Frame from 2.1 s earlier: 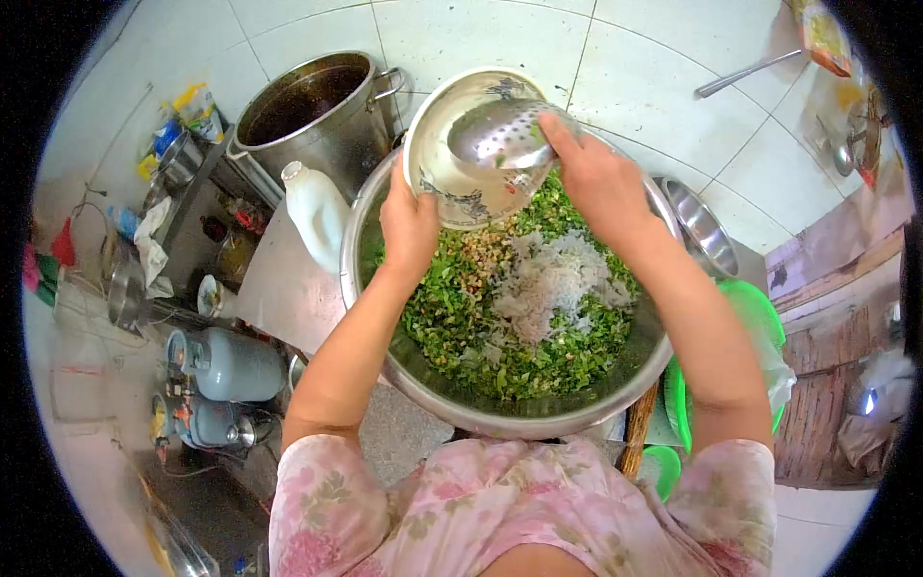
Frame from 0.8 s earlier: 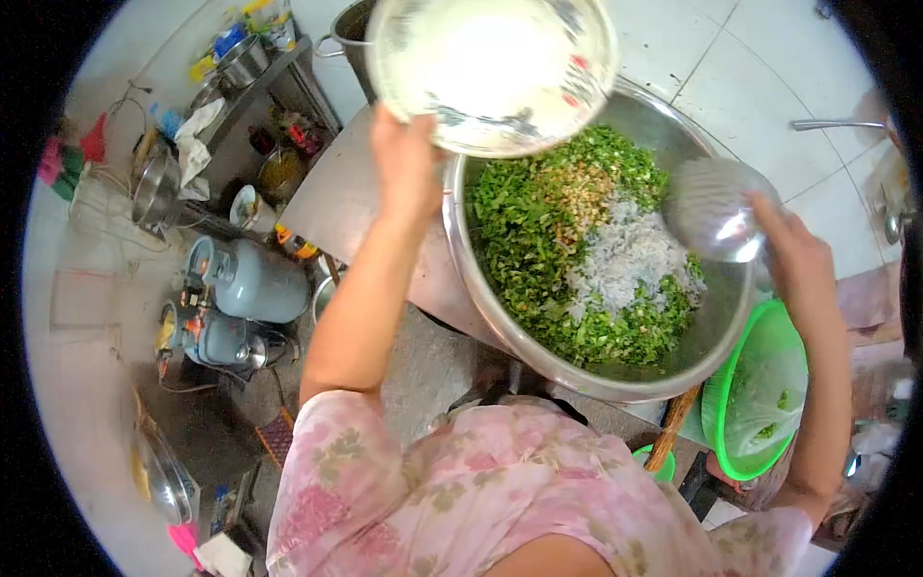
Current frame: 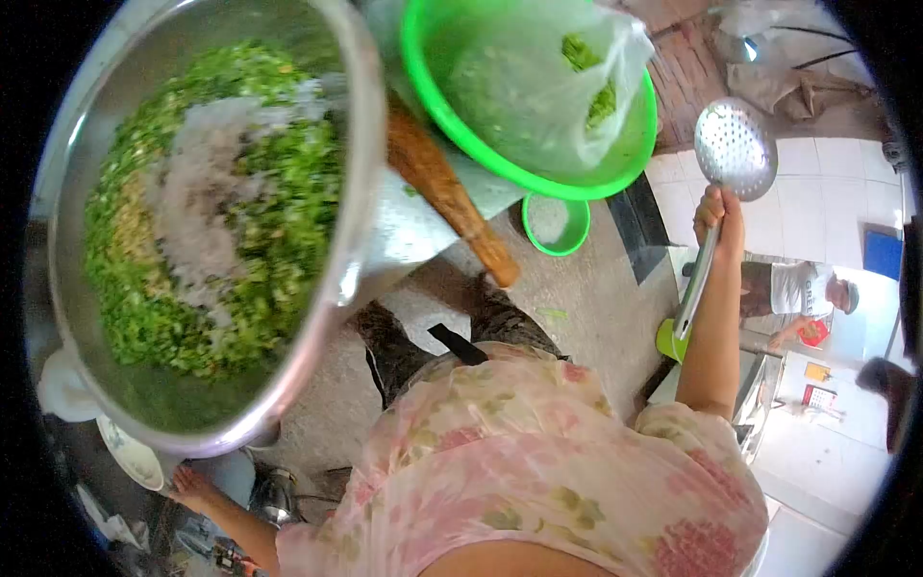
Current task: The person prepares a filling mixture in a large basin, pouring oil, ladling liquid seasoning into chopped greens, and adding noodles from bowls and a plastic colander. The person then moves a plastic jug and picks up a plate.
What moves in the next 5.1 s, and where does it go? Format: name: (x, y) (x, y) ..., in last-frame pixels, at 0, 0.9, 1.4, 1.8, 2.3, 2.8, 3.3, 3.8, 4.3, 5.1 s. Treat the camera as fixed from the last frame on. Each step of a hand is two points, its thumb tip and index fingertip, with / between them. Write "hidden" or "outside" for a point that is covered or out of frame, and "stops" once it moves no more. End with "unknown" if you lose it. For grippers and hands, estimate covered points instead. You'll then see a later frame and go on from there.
perforated metal skimmer: (736, 150) (645, 342) (627, 343) (635, 319) (639, 246) (532, 327) (425, 483) (315, 533) (188, 464) (228, 528)
green plastic colander: (555, 221) (555, 221) (559, 208) (569, 211) (589, 241) (537, 350) (424, 498) (322, 542) (232, 548) (217, 551)
left hand: (176, 487)/(175, 471) (542, 208)/(532, 203) (528, 210)/(517, 208) (544, 226)/(540, 222) (571, 279)/(565, 270) (550, 413)/(536, 401) (457, 545)/(443, 538) outside/(366, 575) outside/(271, 571) outside/(250, 571)
right hand: (722, 181)/(717, 191) (646, 354)/(645, 358) (629, 353)/(629, 356) (638, 331)/(637, 334) (650, 263)/(647, 258) (555, 331)/(555, 324) (441, 484)/(450, 485) (347, 528)/(354, 527) (217, 467)/(203, 450) (252, 530)/(260, 538)

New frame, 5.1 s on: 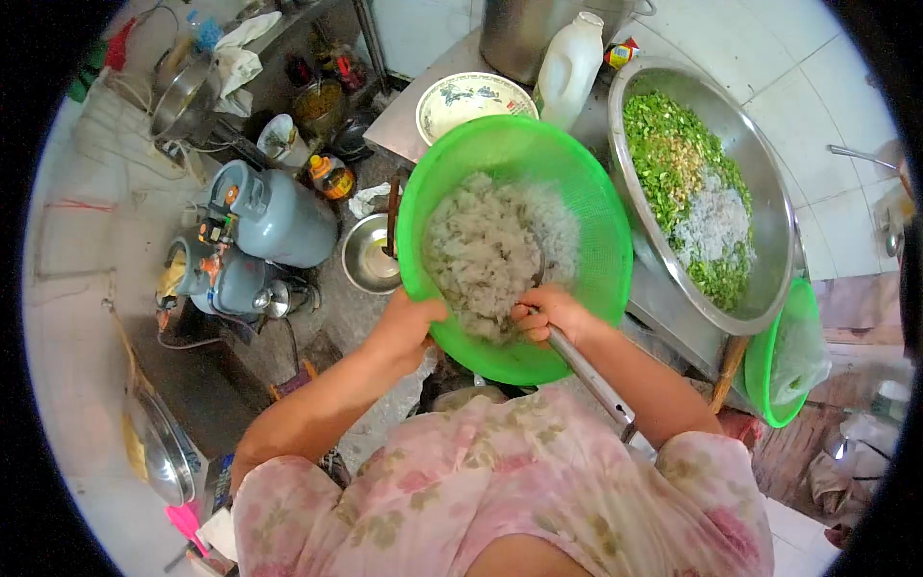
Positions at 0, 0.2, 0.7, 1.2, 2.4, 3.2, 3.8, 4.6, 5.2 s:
perforated metal skimmer: (508, 264) (520, 262) (685, 196) (710, 179) (498, 272) (535, 123) (523, 74) (483, 235) (530, 232)
left hand: (448, 309)/(447, 294) (451, 310)/(447, 294) (453, 322)/(454, 295) (455, 329)/(453, 310) (462, 330)/(463, 311) (461, 337)/(459, 312) (460, 336)/(462, 317) (456, 332)/(460, 318) (456, 323)/(456, 295)
right hand: (520, 297)/(527, 310) (536, 297)/(544, 312) (700, 256)/(708, 272) (727, 238)/(737, 202) (528, 305)/(541, 318) (572, 160)/(581, 175) (551, 104)/(556, 93) (497, 273)/(503, 281) (558, 269)/(573, 290)

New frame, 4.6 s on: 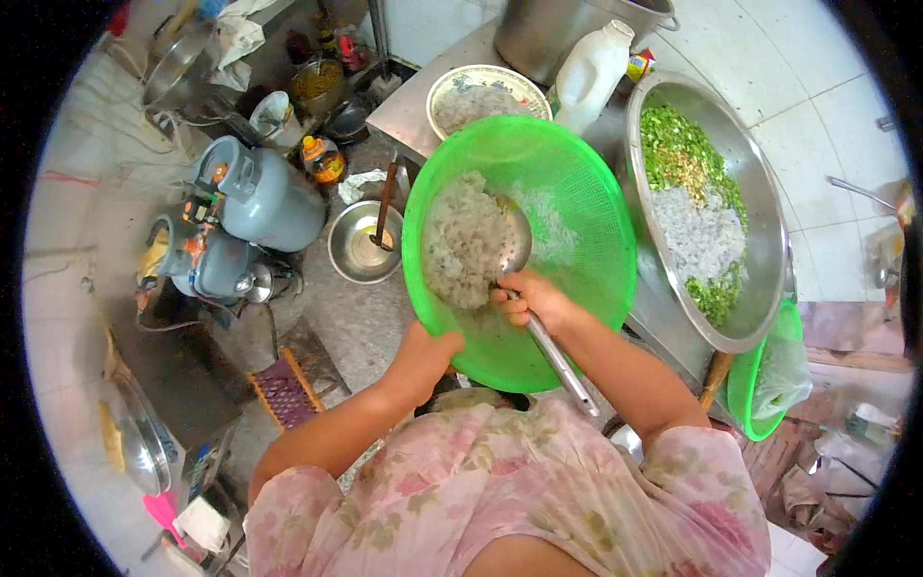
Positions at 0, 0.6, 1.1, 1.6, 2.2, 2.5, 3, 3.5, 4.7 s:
perforated metal skimmer: (492, 238) (545, 241) (557, 88) (524, 70) (624, 67) (837, 241) (805, 329) (778, 274) (701, 488)
green plastic colander: (518, 254) (525, 257) (522, 257) (520, 256) (520, 268) (522, 220) (883, 231) (876, 266) (822, 416)
left hand: (461, 340)/(466, 325) (462, 331)/(461, 301) (457, 333)/(455, 311) (458, 337)/(463, 322) (437, 341)/(439, 320) (377, 305)/(390, 250) (818, 102)/(842, 92) (821, 185)/(850, 192) (835, 322)/(841, 310)
right hand: (502, 279)/(509, 288) (570, 282)/(584, 305) (576, 132)/(581, 144) (546, 99)/(552, 95) (646, 124)/(644, 122) (817, 293)/(804, 308) (786, 367)/(785, 364) (765, 297)/(765, 295) (674, 496)/(666, 496)

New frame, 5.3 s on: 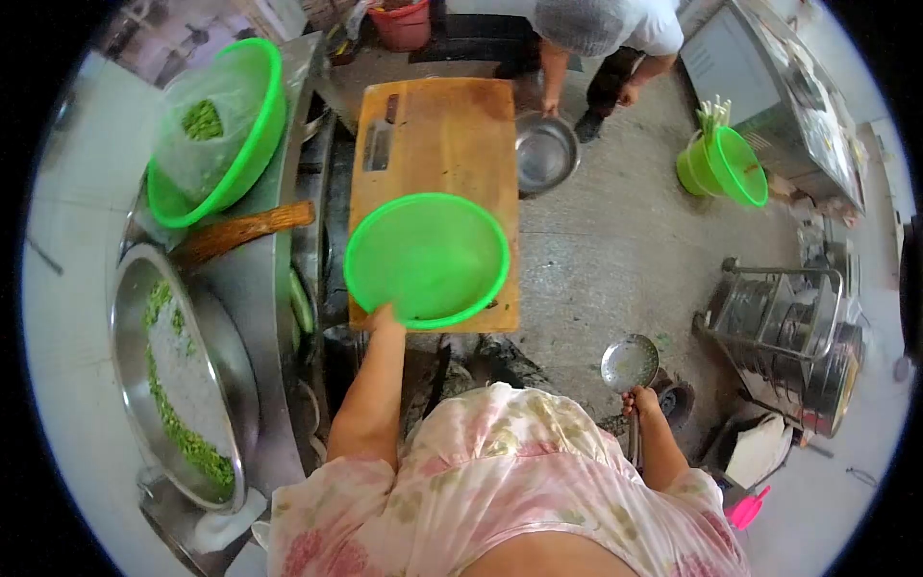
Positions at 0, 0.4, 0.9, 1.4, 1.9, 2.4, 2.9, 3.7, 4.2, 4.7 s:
perforated metal skimmer: (630, 364) (623, 372) (617, 351) (655, 331) (674, 321) (673, 294) (623, 306) (414, 403) (255, 462) (248, 477)
green plastic colander: (427, 260) (423, 241) (429, 253) (411, 278) stops
left hand: (392, 296)/(385, 296) (385, 287)/(381, 285) (392, 289)/(393, 287) (425, 156)/(390, 134) unknown
right hand: (632, 385)/(628, 391) (627, 398)/(625, 404) (621, 383)/(618, 390) (655, 359)/(653, 359) (672, 349)/(669, 349) (674, 320)/(673, 321) (635, 333)/(634, 333) (454, 416)/(462, 426) (283, 467)/(307, 470) (276, 496)/(285, 489)

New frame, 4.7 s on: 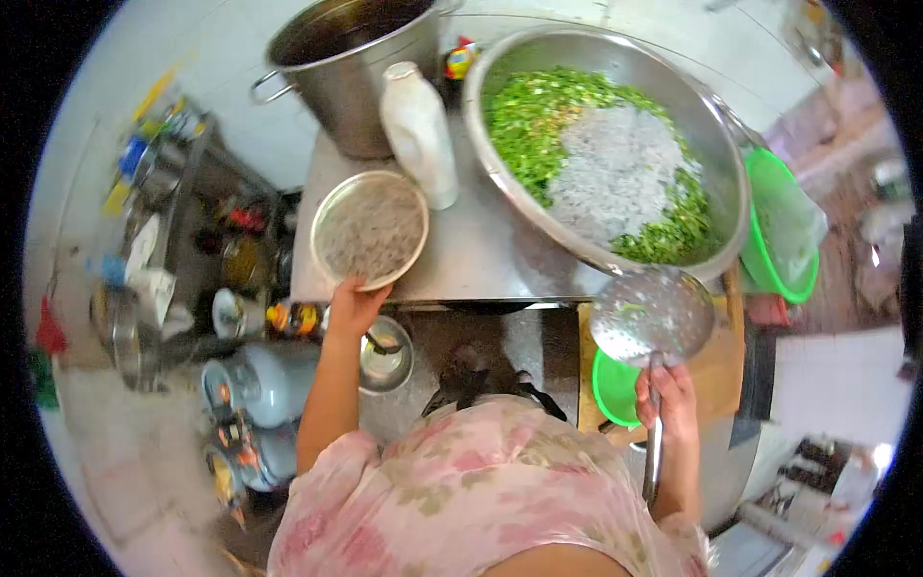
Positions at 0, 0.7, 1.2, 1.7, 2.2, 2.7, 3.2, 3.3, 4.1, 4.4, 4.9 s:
white patterned ceramic bowl: (369, 231) (434, 170) (554, 104) (541, 99) (657, 162) (699, 398) (692, 376) (685, 378) (671, 421) stops
perforated metal skimmer: (652, 317) (559, 205) (700, 130) (707, 112) (825, 325) (699, 493) (646, 513) (645, 514) (772, 419) (762, 242) (699, 158)
left hand: (365, 282)/(370, 267) (382, 243)/(395, 205) (517, 144)/(524, 123) (504, 139)/(513, 126) (592, 200)/(594, 181) (689, 399)/(691, 389) (691, 367)/(693, 363) (687, 367)/(690, 364) (652, 456)/(663, 444) (649, 165)/(649, 157) (649, 75)/(637, 104)
right hand: (657, 367)/(651, 370) (665, 231)/(620, 151) (752, 150)/(717, 104) (758, 145)/(728, 95) (801, 358)/(788, 367) (679, 501)/(676, 500) (628, 522)/(624, 519) (626, 523)/(623, 520) (749, 469)/(732, 478) (772, 298)/(759, 301) (695, 184)/(691, 188)

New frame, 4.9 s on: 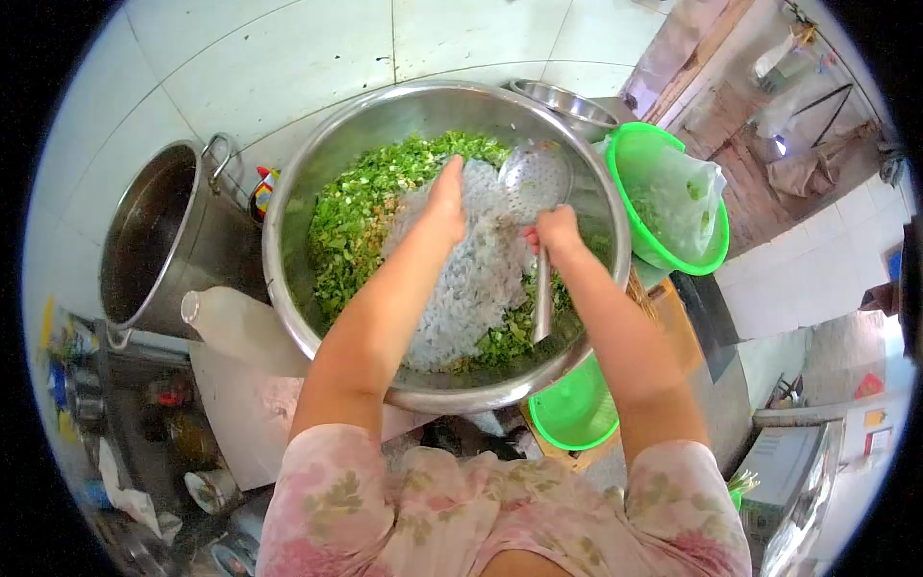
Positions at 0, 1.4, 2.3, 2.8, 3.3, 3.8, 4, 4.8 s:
perforated metal skimmer: (535, 180) (736, 339) (661, 373) (639, 362) stops
white plastic jug: (245, 329) (245, 329) (245, 329) (245, 329) (245, 329) (245, 329) (233, 329) (173, 397)
left hand: (461, 156)/(464, 175) (475, 287)/(480, 256) (486, 349)/(470, 325) (521, 350)/(498, 329) (517, 378)/(505, 337) (283, 354)/(251, 354) (268, 353)/(247, 353) (173, 418)/(164, 421)
right hand: (540, 213)/(539, 214) (728, 362)/(724, 363) (656, 384)/(652, 383) (633, 371)/(623, 371) (661, 368)/(656, 367) (651, 337)/(644, 325) (597, 320)/(596, 303) (566, 377)/(559, 359)

